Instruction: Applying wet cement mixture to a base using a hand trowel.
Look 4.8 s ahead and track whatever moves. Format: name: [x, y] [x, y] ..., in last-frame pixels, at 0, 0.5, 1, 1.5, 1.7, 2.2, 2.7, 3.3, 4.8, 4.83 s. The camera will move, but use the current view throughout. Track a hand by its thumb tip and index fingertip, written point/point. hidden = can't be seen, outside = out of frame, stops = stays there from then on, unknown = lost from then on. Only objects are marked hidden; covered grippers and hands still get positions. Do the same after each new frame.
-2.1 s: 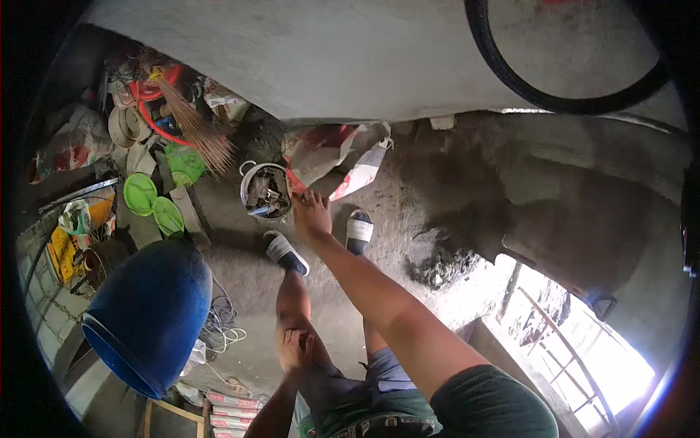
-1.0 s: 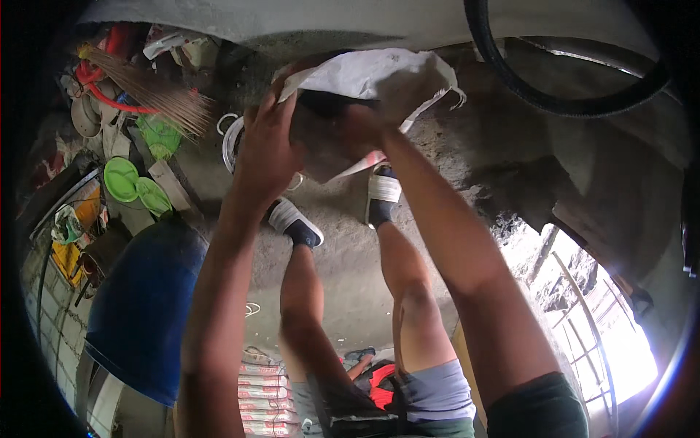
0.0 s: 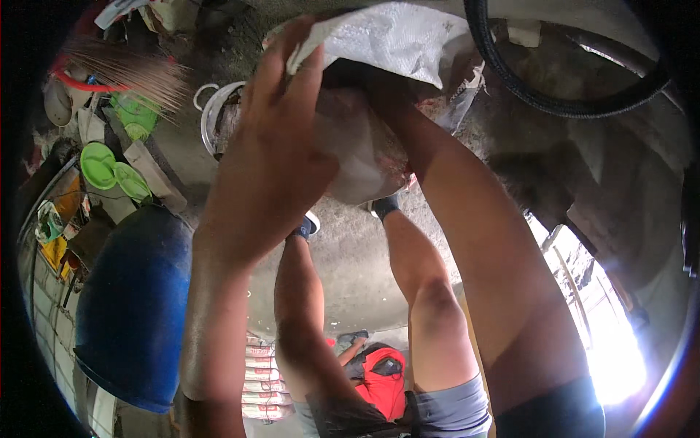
white and red woven cement sack: [377, 99] [398, 104] [409, 90] [412, 93] [416, 94] [408, 101] [403, 91] stops
pointed hand trowel: [465, 99] hidden hidden hidden hidden hidden [503, 207] [534, 185] [476, 158] [479, 157]
left hand: [310, 140]/[327, 28] [297, 141]/[311, 27] [345, 121]/[340, 6] [329, 137]/[332, 24] [327, 136]/[350, 9] [318, 149]/[360, 40] [327, 260]/[298, 201] [384, 269]/[386, 242] [433, 242]/[428, 214] [433, 242]/[428, 214]
right hand: [351, 87]/[357, 59] [361, 95]/[375, 59] [428, 145]/[432, 112] [427, 159]/[430, 132] [433, 169]/[440, 134] [440, 167]/[441, 145] [508, 266]/[511, 244] [530, 199]/[523, 201] [467, 164]/[463, 170] [472, 164]/[465, 169]

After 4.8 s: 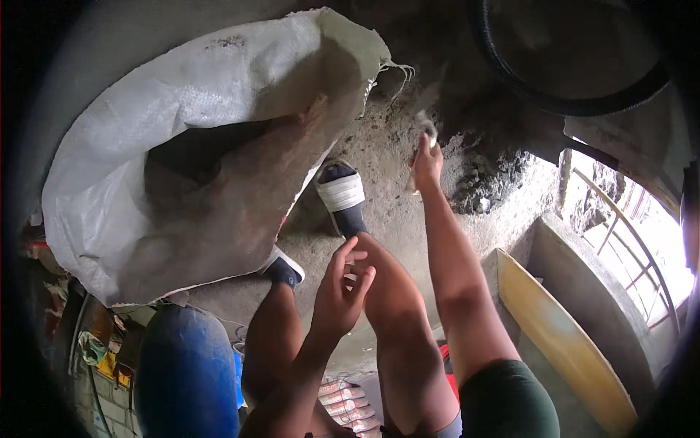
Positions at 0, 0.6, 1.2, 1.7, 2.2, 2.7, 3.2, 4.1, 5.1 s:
pointed hand trowel: [427, 125] [439, 120] [429, 133] [585, 259] [571, 243] outside outside outside outside
left hand: [373, 269]/[358, 238] [380, 265]/[366, 237] [359, 281]/[346, 261] [210, 413]/[196, 396] outside [323, 428]/[323, 418] [324, 421]/[329, 412] [269, 432]/[269, 425] [248, 429]/[250, 426]
right hand: [421, 137]/[419, 145] [431, 135]/[421, 141] [430, 179]/[450, 179] [564, 311]/[581, 297] [562, 277]/[571, 260] [416, 419]/[448, 408] outside outside outside

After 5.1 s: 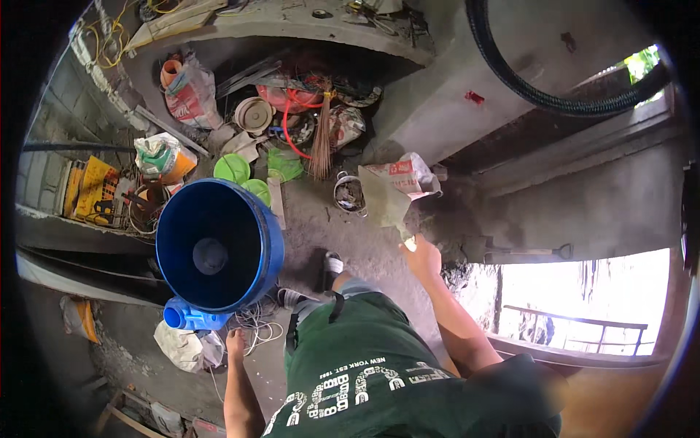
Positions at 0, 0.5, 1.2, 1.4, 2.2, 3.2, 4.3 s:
pointed hand trowel: [392, 214] [401, 215] [417, 244] [419, 247] [396, 235] [331, 200] [308, 180]
left hand: [238, 324]/[241, 325] [272, 318]/[272, 319] [413, 232]/[407, 201] [414, 233]/[410, 203] [247, 269]/[238, 264] [228, 288]/[222, 285] [230, 287]/[227, 286]
right hand: [402, 245]/[415, 239] [415, 247]/[425, 245] [432, 274]/[440, 270] [434, 278]/[441, 273] [414, 263]/[424, 259] [355, 229]/[361, 218] [334, 203]/[341, 192]

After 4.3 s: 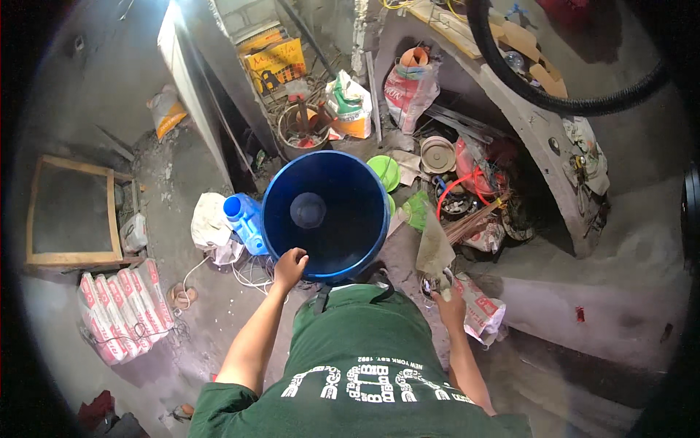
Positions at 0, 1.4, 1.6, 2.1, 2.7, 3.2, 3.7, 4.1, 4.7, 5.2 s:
pointed hand trowel: [436, 257] [432, 351] [428, 362] [409, 372] [400, 405] [392, 406] [422, 403] [448, 389] [444, 336] [444, 322]
left hand: [306, 254]/[304, 250] [301, 253]/[303, 252] [302, 253]/[303, 251] [295, 251]/[295, 243] [346, 270]/[350, 249] [376, 287]/[377, 281] [407, 298]/[403, 293] [450, 319]/[449, 312] [423, 342]/[432, 335] [419, 338]/[427, 332]
right hand: [434, 292]/[446, 289] [413, 373]/[418, 375] [410, 379]/[411, 384] [388, 388]/[388, 395] [379, 410]/[377, 416] [372, 409]/[369, 414] [401, 409]/[398, 415] [432, 393]/[427, 399] [437, 332]/[431, 336] [438, 328]/[434, 328]

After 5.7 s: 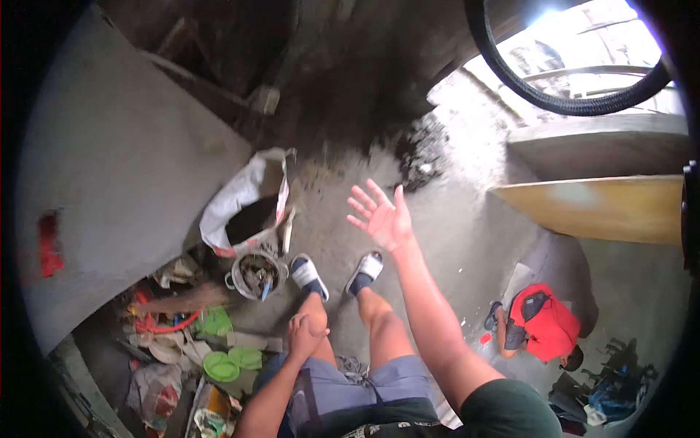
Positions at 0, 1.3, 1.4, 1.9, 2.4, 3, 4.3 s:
left hand: [326, 324]/[311, 308] [578, 110]/[535, 110] [634, 137]/[586, 106] [549, 121]/[526, 118] [503, 115]/[489, 122] [362, 182]/[360, 178] [309, 312]/[296, 311]
right hand: [401, 185]/[367, 180] [608, 191]/[588, 142] [560, 164]/[541, 147] [535, 179]/[520, 173] [516, 186]/[509, 180] [478, 302]/[478, 311] [472, 299]/[468, 298]

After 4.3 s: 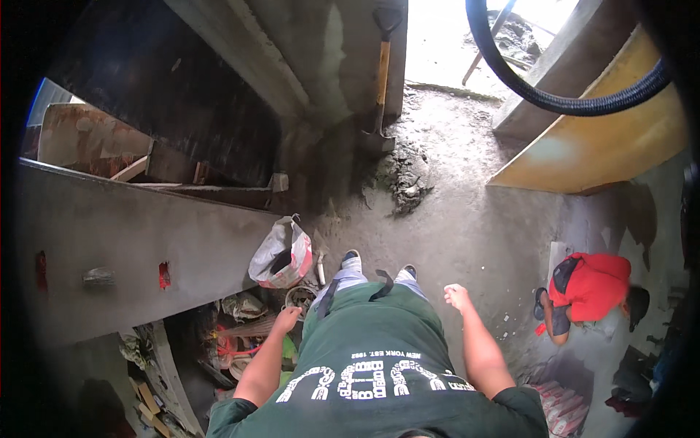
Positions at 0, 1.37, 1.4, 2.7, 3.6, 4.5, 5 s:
pointed hand trowel: [320, 261] [320, 261] [320, 261] [324, 252] [357, 218] [366, 212] [332, 205]
left hand: [300, 305]/[298, 308] [319, 312]/[319, 311] [320, 311]/[320, 310] [341, 236]/[341, 234] [361, 230]/[364, 230] [351, 226]/[356, 226] [341, 231]/[348, 231]
right hand: [445, 286]/[443, 286] [448, 275]/[447, 275] [447, 273]/[446, 273] [321, 260]/[325, 261] [358, 221]/[363, 226] [364, 214]/[369, 219] [335, 204]/[342, 208]

